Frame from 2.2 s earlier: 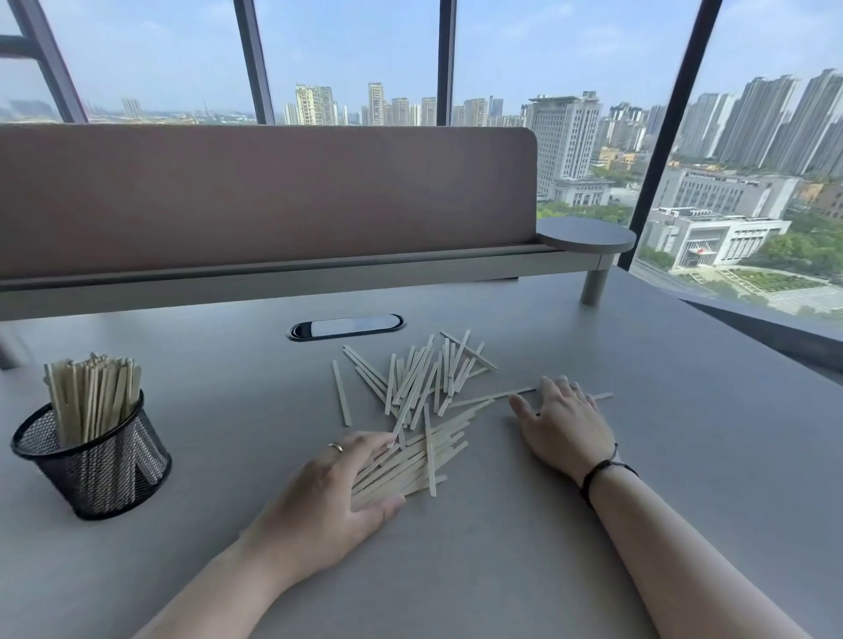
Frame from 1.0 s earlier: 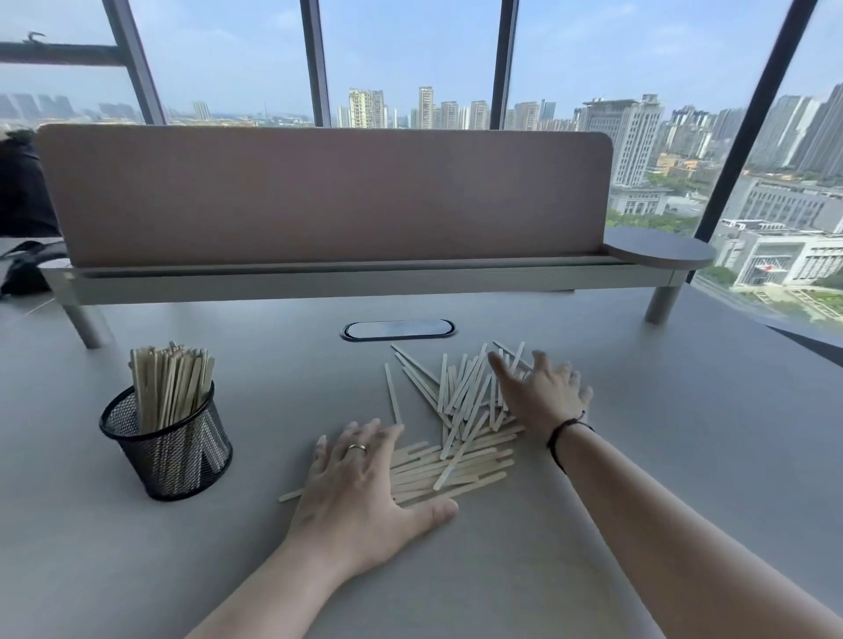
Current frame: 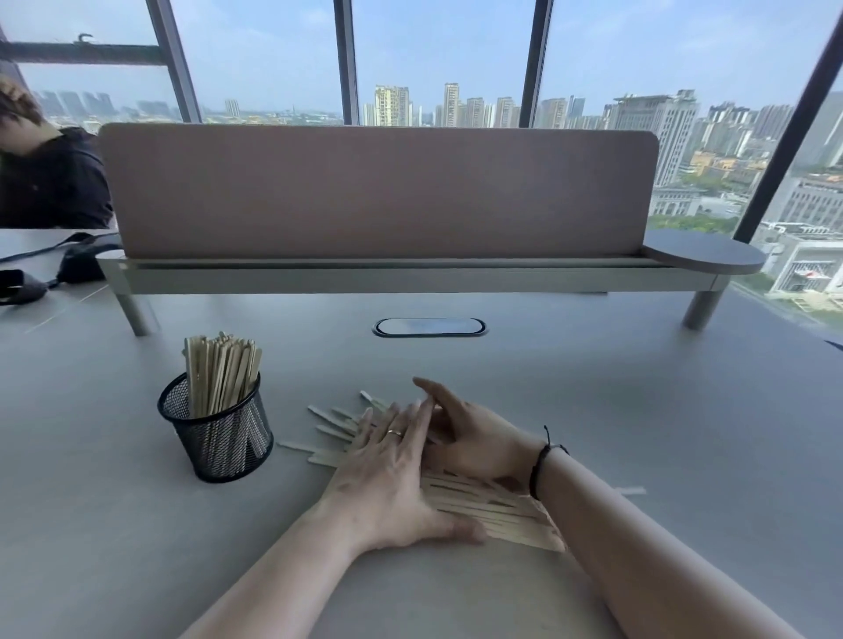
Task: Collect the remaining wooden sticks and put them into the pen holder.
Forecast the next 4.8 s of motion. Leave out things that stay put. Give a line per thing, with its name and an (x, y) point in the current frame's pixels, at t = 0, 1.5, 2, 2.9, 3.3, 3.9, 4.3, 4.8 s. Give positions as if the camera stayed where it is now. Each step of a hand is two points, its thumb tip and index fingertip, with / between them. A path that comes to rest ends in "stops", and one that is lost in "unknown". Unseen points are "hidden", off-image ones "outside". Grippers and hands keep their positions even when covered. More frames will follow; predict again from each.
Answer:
thick bunch of wooden sticks: hidden (425, 470) (414, 468) (421, 469) (425, 465) (396, 384) (380, 411) (381, 447)
pile of wooden sticks: (441, 485) (462, 501) (456, 498) (466, 507) (461, 515) (461, 515) (461, 515) (454, 520)
left hand: (486, 534)/(428, 388) (482, 495)/(454, 455) (485, 488)/(449, 466) (428, 464)/(439, 472) (451, 471)/(439, 469) (431, 359)/(383, 411) (416, 349)/(380, 402) (420, 411)/(384, 473)
right hand: (418, 454)/(412, 377) (472, 530)/(485, 426) (501, 440)/(497, 413) (496, 467)/(504, 428) (469, 467)/(474, 435) (532, 437)/(519, 397) (474, 494)/(482, 426) (449, 580)/(464, 430)

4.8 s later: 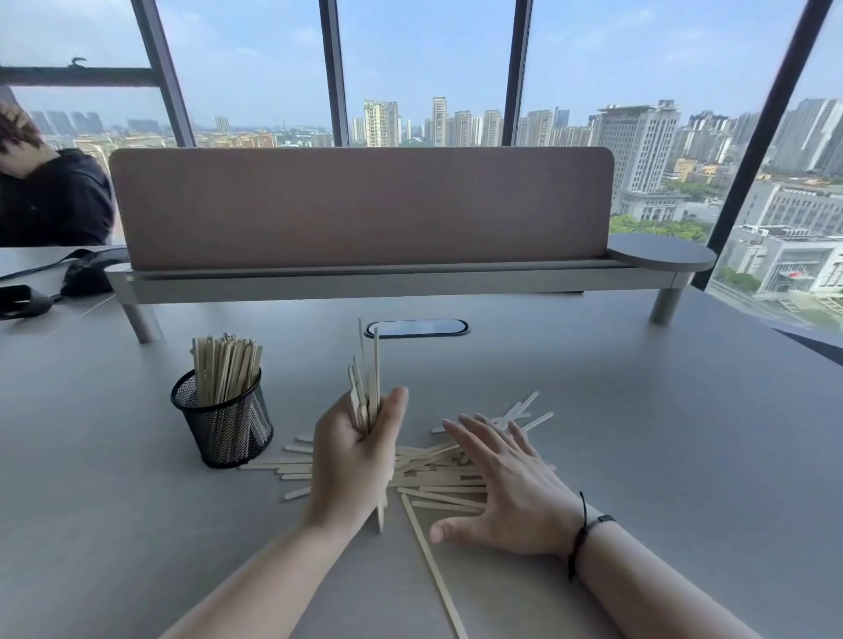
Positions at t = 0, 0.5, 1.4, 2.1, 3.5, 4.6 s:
thick bunch of wooden sticks: (369, 422) (354, 443) (341, 434) (352, 431) (363, 434) (365, 436)
pile of wooden sticks: (428, 472) (423, 476) (416, 466) (411, 453) (392, 472) (386, 469)
left hand: (401, 390)/(372, 445) (393, 413)/(366, 455) (374, 412)/(338, 459) (382, 410)/(352, 456) (390, 415)/(367, 454) (392, 417)/(363, 459)
right hand: (430, 535)/(445, 413) (427, 540)/(439, 423) (488, 516)/(469, 408) (437, 476)/(456, 388) (425, 485)/(457, 454) (418, 484)/(464, 461)

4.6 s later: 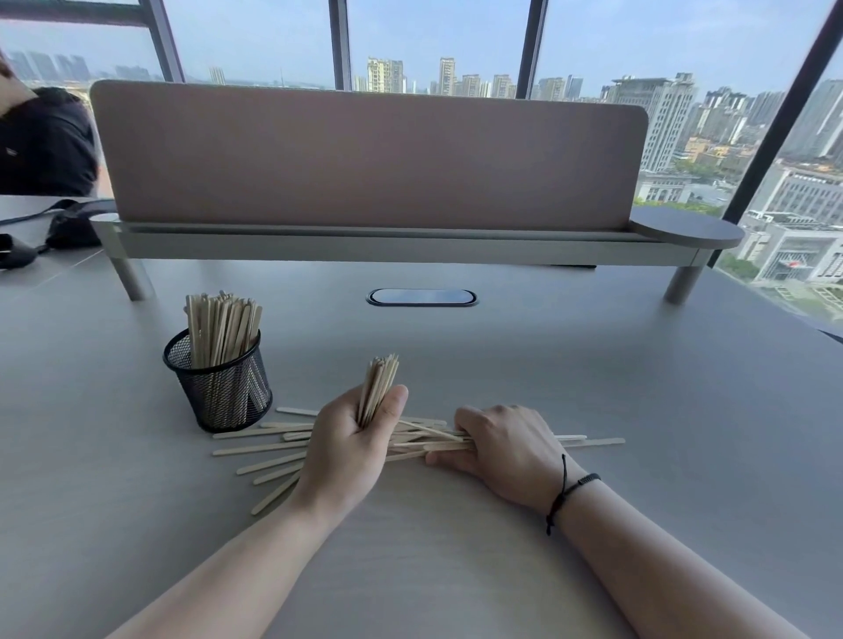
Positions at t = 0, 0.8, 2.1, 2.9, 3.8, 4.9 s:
thick bunch of wooden sticks: (371, 406) (357, 403) (383, 421) (317, 396) (348, 431) (201, 327)
bunch of wooden sticks: (481, 441) (473, 440) (494, 406) (426, 388) (442, 437) (217, 322)
pile of wooden sticks: (398, 443) (357, 439) stops
left hand: (402, 387)/(369, 430) (383, 380)/(376, 424) (437, 438)/(422, 419) (354, 360)/(354, 392) (395, 379)/(360, 425) (204, 269)/(193, 273)
right hand: (425, 457)/(473, 435) (419, 451)/(462, 445) (463, 400)/(517, 415) (376, 372)/(422, 422) (396, 395)/(447, 425) (213, 242)/(194, 262)

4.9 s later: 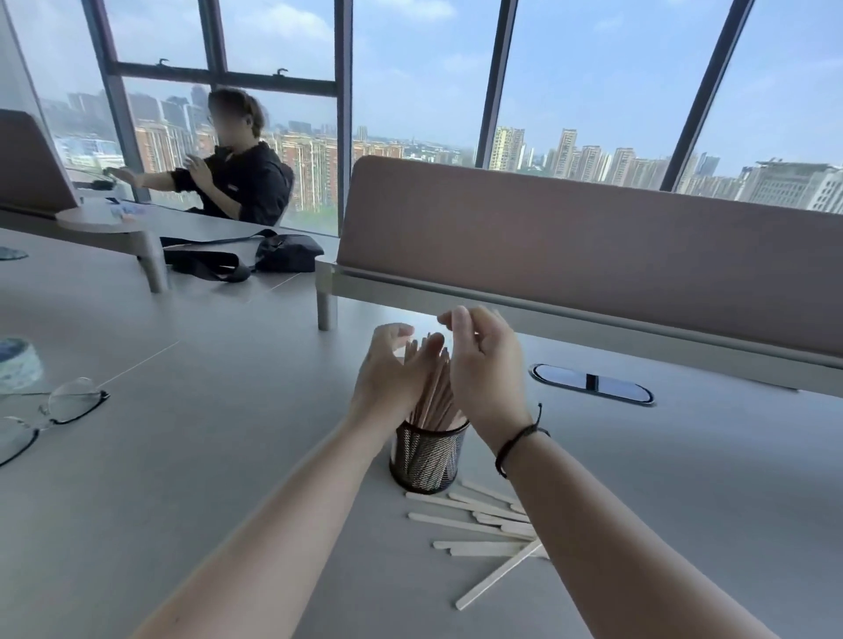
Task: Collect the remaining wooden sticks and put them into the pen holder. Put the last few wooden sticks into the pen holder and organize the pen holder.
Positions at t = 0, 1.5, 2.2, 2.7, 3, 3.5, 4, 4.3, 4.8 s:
pile of wooden sticks: (490, 527) (537, 512) (585, 551) (552, 540) (570, 546) (583, 542) (584, 543) (583, 541) (572, 535)
left hand: (438, 333)/(418, 332) (627, 588)/(574, 467) outside/(645, 556) outside/(578, 488) outside/(618, 499) outside/(617, 504) outside/(630, 513) (684, 638)/(635, 522) (669, 634)/(634, 547)
right hand: (462, 313)/(439, 328) (740, 553)/(722, 524) (687, 508)/(661, 484) (666, 571)/(648, 523) (639, 534)/(608, 525) (726, 507)/(682, 521) (700, 492)/(642, 496) (711, 492)/(645, 492) (652, 519)/(623, 541)

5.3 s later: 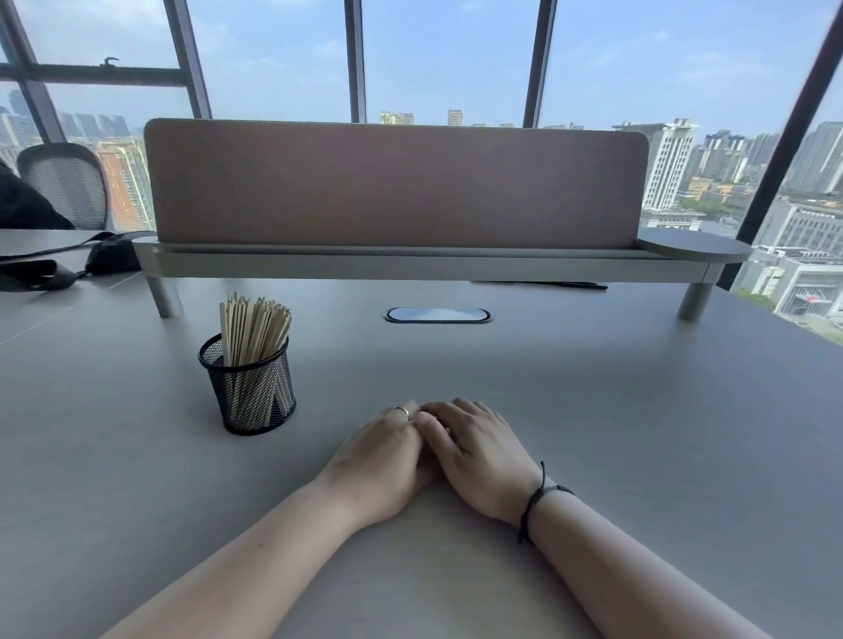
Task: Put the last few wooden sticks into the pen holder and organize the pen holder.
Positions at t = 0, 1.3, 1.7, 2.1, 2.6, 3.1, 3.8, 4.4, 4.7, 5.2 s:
small bunch of wooden sticks: hidden (407, 438) (394, 409) (338, 382) (352, 389) (352, 390) (358, 393) (359, 395) (365, 401) (398, 443)
pile of wooden sticks: (428, 456) (448, 454) (440, 451) (418, 458) (436, 451) (438, 457) (442, 464) (443, 467) (444, 462) (485, 390)
left hand: (446, 454)/(448, 427) (423, 439)/(444, 421) (401, 412)/(410, 400) (364, 365)/(356, 382) (385, 386)/(374, 379) (384, 386)/(375, 383) (384, 392)/(379, 393) (384, 392)/(378, 395) (397, 395)/(384, 405) (443, 467)/(432, 431)
right hand: (423, 414)/(411, 416) (448, 393)/(441, 399) (471, 383)/(464, 404) (415, 472)/(421, 424) (443, 459)/(446, 442) (452, 460)/(450, 452) (458, 455)/(449, 450) (465, 456)/(448, 455) (464, 453)/(451, 446) (478, 397)/(489, 414)

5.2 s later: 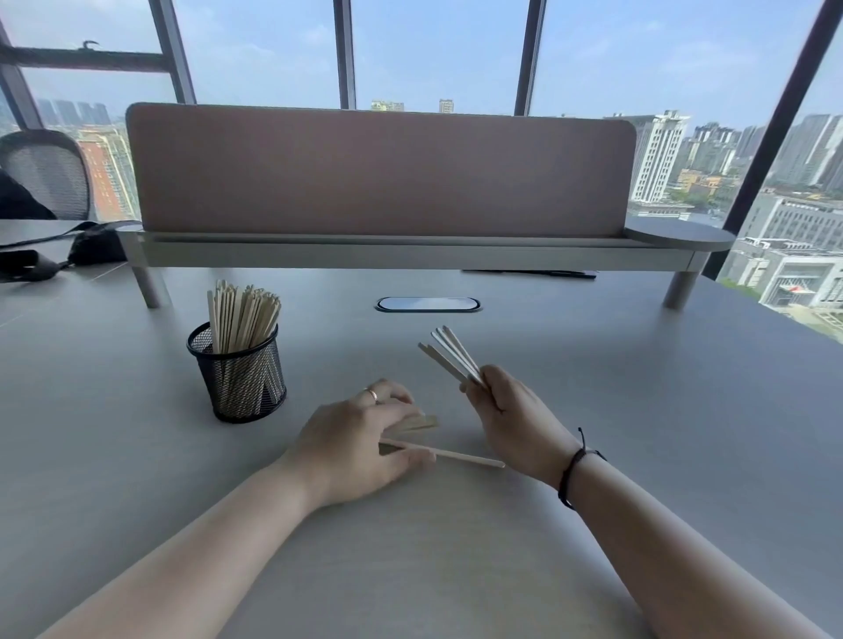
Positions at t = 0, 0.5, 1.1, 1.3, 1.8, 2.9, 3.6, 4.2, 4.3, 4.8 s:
black mesh pen holder: (240, 374) (240, 374) (240, 374) (240, 374) (240, 374) (240, 374) (239, 386) (354, 409) (373, 408) (389, 414)
small bunch of wooden sticks: (389, 428) (413, 446) (339, 383) (351, 398) (336, 403) (210, 312) hidden hidden hidden hidden
pile of wooden sticks: (474, 375) (495, 373) (471, 375) (457, 404) (452, 406) (225, 309) hidden hidden hidden hidden
left hand: (433, 451)/(422, 416) (413, 431)/(427, 423) (376, 335)/(344, 397) (391, 357)/(358, 408) (380, 354)/(336, 396) (215, 260)/(225, 274) (218, 277)/(245, 281) (304, 353)/(333, 369) (323, 367)/(352, 384) (380, 443)/(377, 386)
right hand: (467, 382)/(478, 399) (470, 373)/(505, 401) (437, 355)/(462, 422) (416, 372)/(439, 418) (409, 353)/(456, 392) (206, 232)/(212, 263) (233, 309)/(236, 287) (304, 433)/(350, 390) (319, 434)/(368, 391) (388, 450)/(407, 375)

